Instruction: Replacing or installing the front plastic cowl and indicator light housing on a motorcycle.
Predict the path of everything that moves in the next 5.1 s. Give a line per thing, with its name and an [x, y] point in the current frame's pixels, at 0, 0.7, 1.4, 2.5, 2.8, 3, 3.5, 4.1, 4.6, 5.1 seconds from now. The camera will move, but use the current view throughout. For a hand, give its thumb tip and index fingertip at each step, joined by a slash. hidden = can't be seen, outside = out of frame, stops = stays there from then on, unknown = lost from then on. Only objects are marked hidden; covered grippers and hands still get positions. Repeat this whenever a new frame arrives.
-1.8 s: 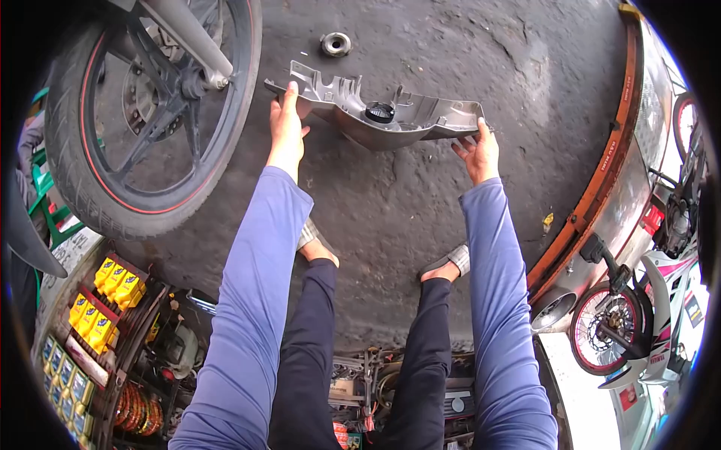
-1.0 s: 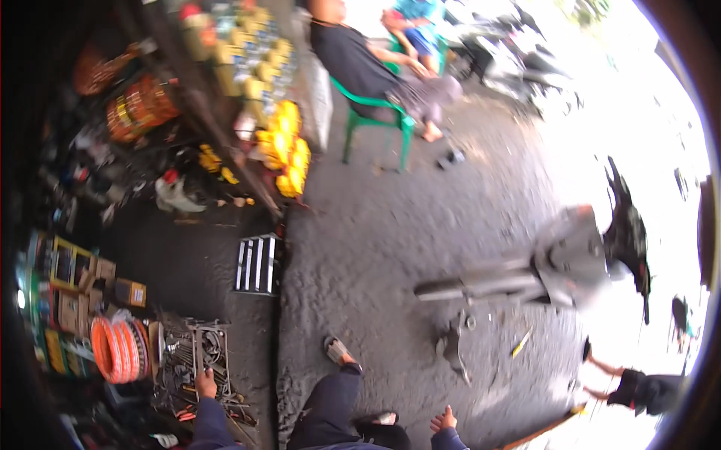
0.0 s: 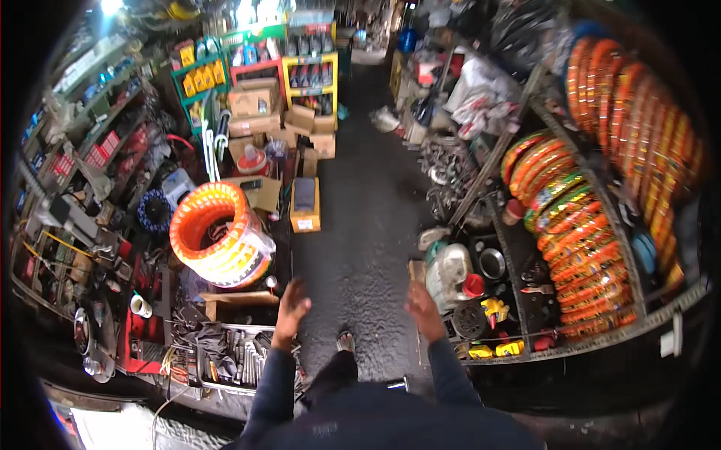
left hand: [311, 302]/[300, 277] [351, 94]/[344, 93] [366, 58]/[363, 58] unknown
right hand: [405, 303]/[414, 280] [390, 98]/[395, 98] [389, 64]/[394, 64] unknown

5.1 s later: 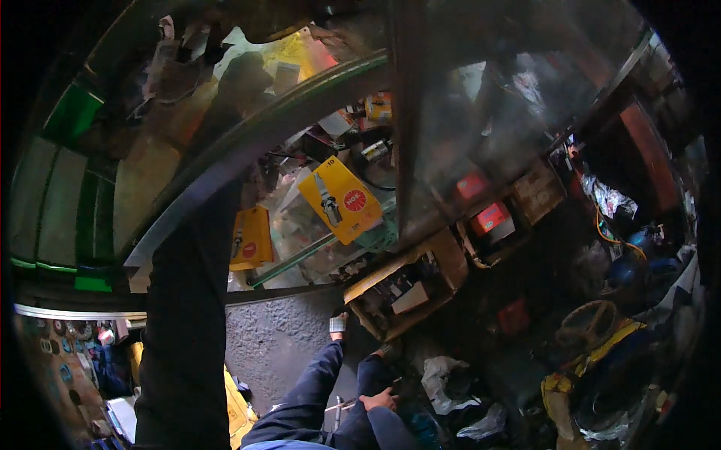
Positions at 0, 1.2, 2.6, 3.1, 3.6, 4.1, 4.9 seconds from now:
small cardboard bulb box: hidden [360, 322] [185, 179] [188, 101] [195, 58] [204, 38] [204, 7]
left hand: [275, 138]/[281, 136] [272, 410]/[241, 339] [121, 153]/[127, 153] [152, 67]/[155, 66] [168, 33]/[169, 35] [185, 15]/[186, 16] outside
right hand: [363, 396]/[394, 390] [334, 368]/[331, 350] [125, 152]/[130, 142] [153, 71]/[160, 62] [169, 36]/[174, 30] [185, 17]/[189, 13] outside

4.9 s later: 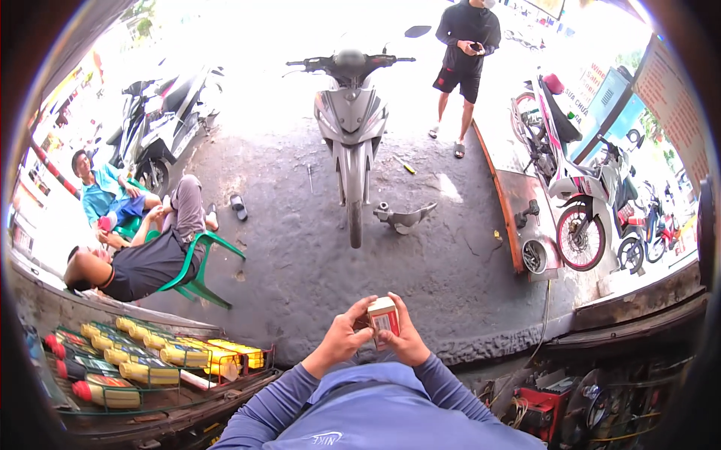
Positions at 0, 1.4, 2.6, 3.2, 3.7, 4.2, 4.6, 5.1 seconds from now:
gray plastic headlight cowl: [404, 218] [404, 218] [404, 218] [404, 218] [404, 218] [427, 204] [418, 159] [386, 125]
small cardboard bulb box: [384, 322] [367, 257] [369, 261] [305, 314] stops
headlight bulb with metal base: hidden [369, 217] [361, 216] [446, 211] [426, 214] hidden hidden hidden
left hand: [368, 326]/[374, 298] [356, 220]/[362, 201] [358, 238]/[338, 211] [312, 311]/[313, 312] [411, 232]/[404, 224] [427, 221]/[420, 220] [415, 182]/[406, 177] [382, 113]/[366, 106]
right hand: [386, 329]/[388, 295] [399, 214]/[395, 203] [372, 214]/[372, 203] [453, 206]/[447, 202] [429, 210]/[426, 210] [448, 198]/[452, 200] [438, 169]/[441, 176] [415, 115]/[411, 119]

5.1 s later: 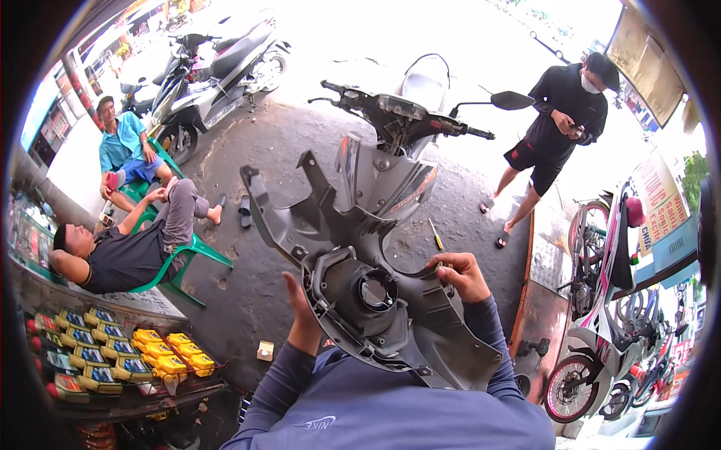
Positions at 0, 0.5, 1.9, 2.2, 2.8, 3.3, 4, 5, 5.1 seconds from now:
gray plastic headlight cowl: [370, 298] [356, 311] [342, 319] [342, 319] [343, 317] [346, 319] [355, 319] [371, 338] [381, 337]
headlight bulb with metal base: hidden hidden [340, 310] [345, 310] [355, 313] [353, 308] [364, 309] [372, 333] [381, 335]
left hand: [350, 312]/[339, 274] [378, 298]/[367, 267] [334, 298]/[344, 284] [337, 300]/[348, 286] [337, 302]/[348, 288] [345, 302]/[357, 289] [350, 298]/[362, 286] [398, 284]/[404, 272] [403, 281]/[406, 270]
right hand: [435, 271]/[429, 268] [382, 323]/[376, 300] [357, 316]/[343, 303] [363, 314]/[349, 309] [373, 310]/[348, 286] [361, 312]/[359, 291] [358, 298]/[363, 286] [448, 284]/[447, 286] [432, 302]/[436, 303]

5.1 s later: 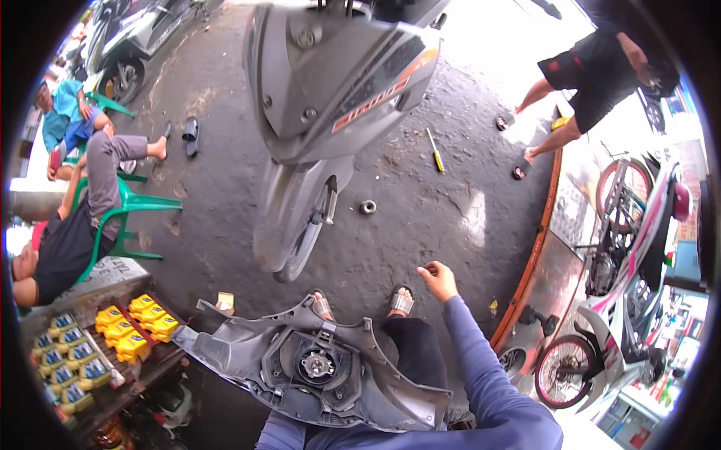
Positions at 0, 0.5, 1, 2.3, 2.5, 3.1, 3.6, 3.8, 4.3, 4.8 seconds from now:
gray plastic headlight cowl: [315, 368] [352, 307] [359, 409] [365, 430] [369, 415] [346, 392] [299, 408] [286, 402] [250, 265] [261, 109]
headlight bulb with metal base: [317, 363] [355, 303] [364, 401] hidden hidden hidden hidden hidden hidden hidden
round black rubber dust cap: [368, 207] [377, 205] outside hidden hidden hidden hidden hidden hidden outside
left hand: [362, 263]/[371, 239] [341, 236]/[337, 218] [358, 373]/[342, 339] [344, 412]/[327, 367] [329, 390]/[313, 346] [328, 383]/[313, 345] [257, 374]/[268, 346] [270, 382]/[249, 330] [314, 289]/[308, 196] [231, 124]/[262, 121]
right hand: [420, 267]/[425, 265] [380, 209]/[373, 201] [489, 360]/[502, 286] outside outside outside outside/[225, 437] outside/[231, 432] [233, 297]/[175, 201] [563, 106]/[501, 77]

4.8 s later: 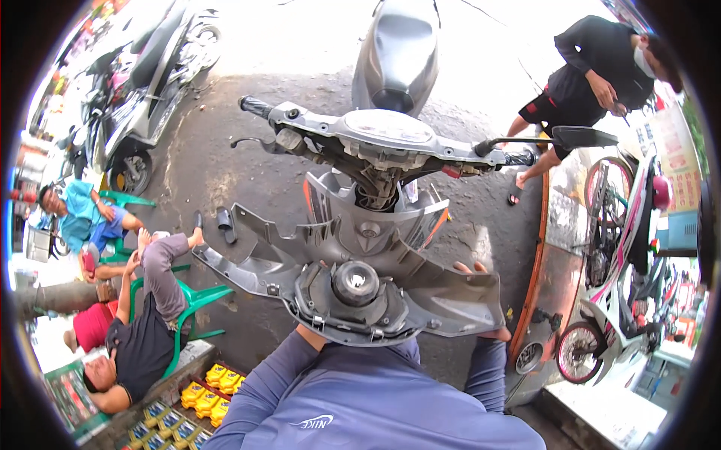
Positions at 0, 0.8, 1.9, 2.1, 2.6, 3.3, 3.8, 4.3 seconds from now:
gray plastic headlight cowl: [355, 292] [377, 249] [378, 238] [377, 237] [375, 236] [368, 259] [374, 245] [376, 235]
round black rubber dust cap: [356, 281] [378, 240] [378, 228] [377, 227] [376, 224] [370, 248] [375, 235] [378, 226]
left hand: [316, 278]/[332, 267] [268, 193]/[275, 183] [366, 204]/[374, 205] [371, 204]/[379, 207] [376, 210]/[378, 212] [344, 228]/[362, 231] [342, 232]/[358, 237] [327, 237]/[348, 242]
right hand: [500, 305]/[481, 260] [503, 230]/[477, 203] [498, 225]/[473, 210] unknown

